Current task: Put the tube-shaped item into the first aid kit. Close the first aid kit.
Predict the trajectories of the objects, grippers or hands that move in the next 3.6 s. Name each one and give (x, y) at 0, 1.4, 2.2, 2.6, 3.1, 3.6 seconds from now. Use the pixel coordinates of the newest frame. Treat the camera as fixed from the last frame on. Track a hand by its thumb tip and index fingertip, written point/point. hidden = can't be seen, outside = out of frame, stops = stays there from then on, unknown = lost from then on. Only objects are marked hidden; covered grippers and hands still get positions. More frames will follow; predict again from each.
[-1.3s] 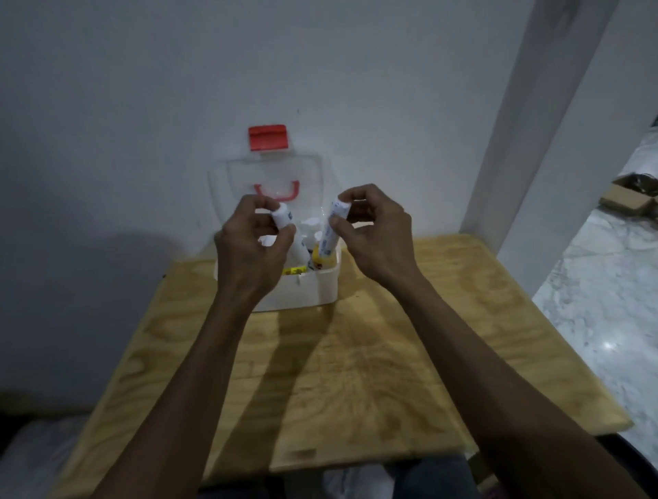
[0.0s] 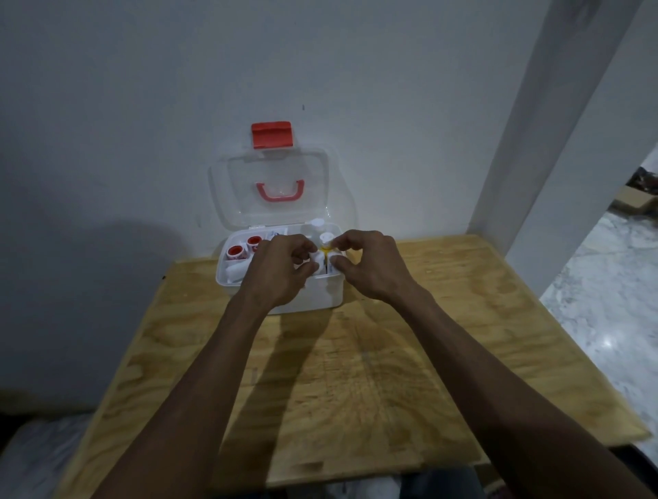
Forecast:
first aid kit with clear lid and red latch: (281, 252) (278, 255) (277, 271) (278, 272) (276, 270) (280, 250)
left hand: (317, 261)/(313, 243) (219, 180)/(214, 182) (246, 254)/(229, 236) (272, 279)/(232, 236) (270, 276)/(235, 238) (273, 255)/(237, 219)
right hand: (332, 255)/(333, 242) (321, 168)/(319, 169) (308, 249)/(312, 232) (288, 273)/(309, 230) (287, 275)/(313, 229) (291, 252)/(312, 212)

